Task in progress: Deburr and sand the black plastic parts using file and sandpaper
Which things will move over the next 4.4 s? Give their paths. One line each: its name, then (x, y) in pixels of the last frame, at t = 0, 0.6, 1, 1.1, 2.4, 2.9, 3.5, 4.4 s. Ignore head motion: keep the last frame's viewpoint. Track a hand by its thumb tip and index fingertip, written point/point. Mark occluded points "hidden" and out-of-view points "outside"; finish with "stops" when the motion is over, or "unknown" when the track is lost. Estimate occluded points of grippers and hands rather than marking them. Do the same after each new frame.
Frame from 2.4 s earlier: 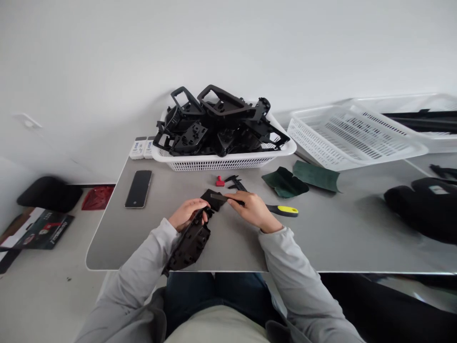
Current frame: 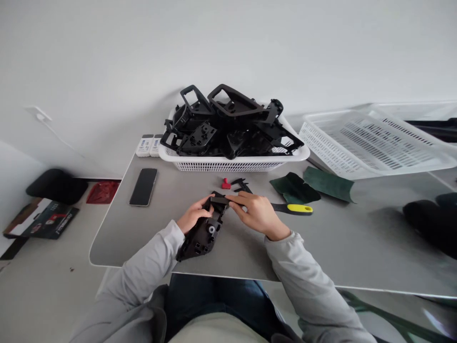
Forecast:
black plastic trim part: (203, 231) (205, 225) (205, 223) (206, 227) (201, 185) (190, 193) (177, 195) (180, 194)
file with black and yellow handle: (266, 206) (263, 205) (260, 205) (260, 205) (254, 209) (244, 211) (252, 216) (253, 215)
left hand: (213, 212)/(219, 197) (203, 193)/(207, 207) (198, 190)/(202, 200) (204, 193)/(203, 203) (182, 183)/(191, 186) (210, 200)/(207, 198) (202, 197)/(201, 194) (202, 196)/(202, 196)
right hand: (231, 201)/(224, 196) (238, 196)/(230, 190) (238, 196)/(230, 190) (239, 195)/(232, 189) (233, 197)/(233, 181) (224, 206)/(218, 195) stops

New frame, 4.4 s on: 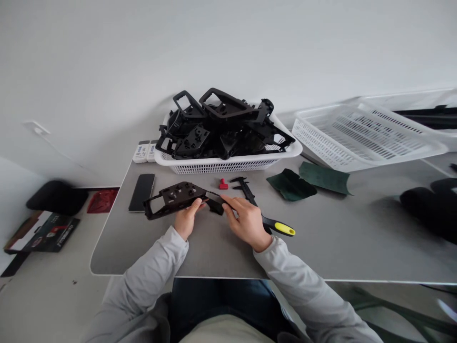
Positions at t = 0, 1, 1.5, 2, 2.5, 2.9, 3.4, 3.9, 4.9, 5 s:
black plastic trim part: (179, 198) (189, 192) (178, 189) (183, 186) (193, 189) (196, 194) (197, 195) (189, 194) stops
file with black and yellow handle: (251, 214) (244, 213) (254, 217) (255, 214) (253, 231) (236, 247) (234, 247) (237, 250) stops
left hand: (200, 198)/(200, 198) (209, 202)/(206, 200) (202, 196)/(201, 198) (201, 196)/(197, 194) (198, 197)/(185, 186) (205, 205)/(196, 197) (211, 209)/(204, 203) (202, 206)/(193, 202) (198, 203)/(193, 200) (198, 203)/(192, 200)
right hand: (225, 205)/(218, 196) (223, 207)/(216, 198) (222, 207)/(219, 200) (230, 199)/(226, 193) (243, 193)/(236, 192) (221, 213)/(215, 210) (221, 215)/(216, 212) (222, 218)/(212, 207) (217, 220)/(207, 206) (216, 223)/(205, 210)

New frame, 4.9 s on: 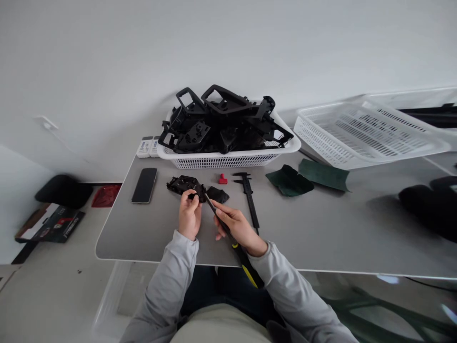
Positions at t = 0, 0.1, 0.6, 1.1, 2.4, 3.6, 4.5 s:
black plastic trim part: (186, 187) (187, 186) (199, 189) (202, 187) stops
left hand: (198, 195)/(193, 193) (197, 195)/(192, 193) (206, 206)/(195, 197) (201, 199)/(191, 195) stops
right hand: (216, 212)/(207, 199) (214, 214)/(205, 203) (226, 205)/(218, 193) (218, 210)/(211, 199) (212, 214)/(207, 204) (218, 210)/(210, 206) (217, 211)/(210, 206)

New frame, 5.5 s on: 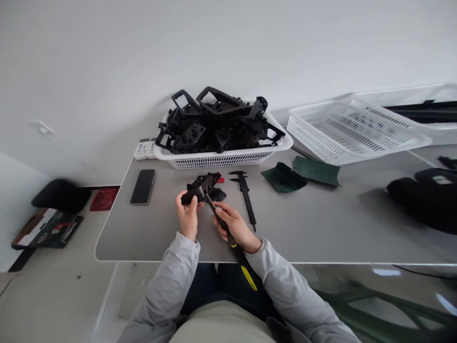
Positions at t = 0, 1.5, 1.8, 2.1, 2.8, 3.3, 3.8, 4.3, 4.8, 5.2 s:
black plastic trim part: (201, 188) (198, 188) (195, 190) (193, 191) (199, 191) (193, 188) (186, 182) (181, 189) (181, 188) (189, 179)
file with black and yellow handle: (232, 242) (228, 245) (233, 242) (232, 241) (245, 226) (242, 219) (244, 200) (247, 208) (247, 209) (250, 204)
left hand: (195, 196)/(186, 193) (192, 196)/(187, 190) (194, 195)/(180, 190) (190, 194)/(178, 190) (187, 195)/(181, 188) (194, 183)/(196, 184) (210, 188)/(208, 183) (206, 193)/(205, 184) (206, 191)/(205, 185) (205, 188)/(204, 187)
right hand: (215, 208)/(210, 205) (209, 214)/(203, 207) (216, 208)/(211, 201) (215, 208)/(211, 202) (233, 189)/(227, 180) (224, 189)/(216, 181) (225, 189)/(218, 179) (221, 198)/(214, 188) (221, 198)/(214, 189) (228, 193)/(221, 181)

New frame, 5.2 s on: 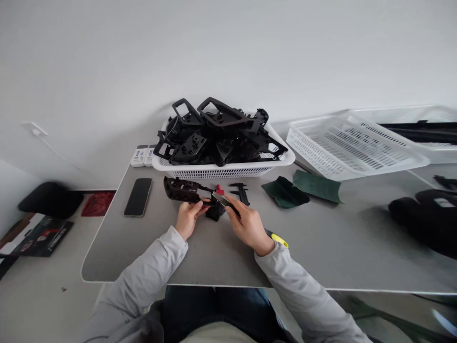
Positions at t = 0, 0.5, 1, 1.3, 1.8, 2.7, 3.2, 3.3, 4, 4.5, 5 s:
black plastic trim part: (187, 191) (195, 195) (192, 195) (190, 192) (192, 193) (191, 194) (191, 195) (191, 195) (193, 201) stops
file with black and yellow handle: (251, 221) (241, 224) (252, 222) (253, 219) (257, 222) (248, 221) (250, 221) (252, 222) (251, 243) (239, 266) (237, 272)
left hand: (204, 201)/(203, 200) (206, 202)/(202, 201) (205, 201)/(203, 202) (206, 203)/(204, 203) (204, 202)/(201, 201) (202, 198)/(198, 200) (202, 199)/(199, 200) (203, 201)/(198, 200) (196, 210)/(189, 208) (196, 216)/(190, 203) (201, 220)/(190, 218)
right hand: (228, 208)/(221, 194) (217, 217)/(209, 205) (225, 209)/(218, 200) (224, 212)/(218, 204) (228, 209)/(222, 201) (223, 214)/(216, 204) (222, 214)/(216, 204) (224, 212)/(218, 203) (242, 202)/(236, 187) (222, 226)/(213, 213) (216, 234)/(206, 219)

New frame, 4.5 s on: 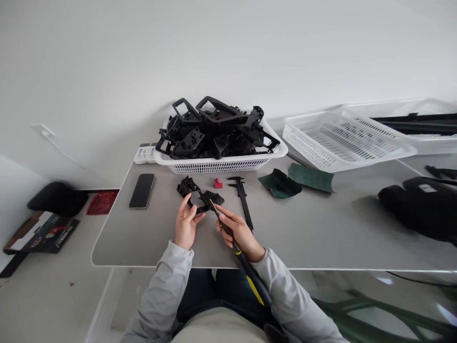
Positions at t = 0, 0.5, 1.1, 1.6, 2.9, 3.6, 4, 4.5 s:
file with black and yellow handle: (236, 250) (234, 255) (232, 255) (231, 258) (233, 257) (236, 255) (234, 255) (232, 255)
left hand: (196, 206)/(191, 195) (201, 210)/(191, 209) (198, 208)/(195, 205) (196, 206)/(194, 205) (196, 206)/(194, 208) (199, 208)/(189, 208) stops
right hand: (220, 214)/(212, 205) (215, 222)/(206, 210) (212, 225)/(203, 211) (211, 226)/(202, 213) (212, 222)/(202, 213) (218, 220)/(207, 211) (217, 219)/(207, 209) (213, 220)/(204, 209)

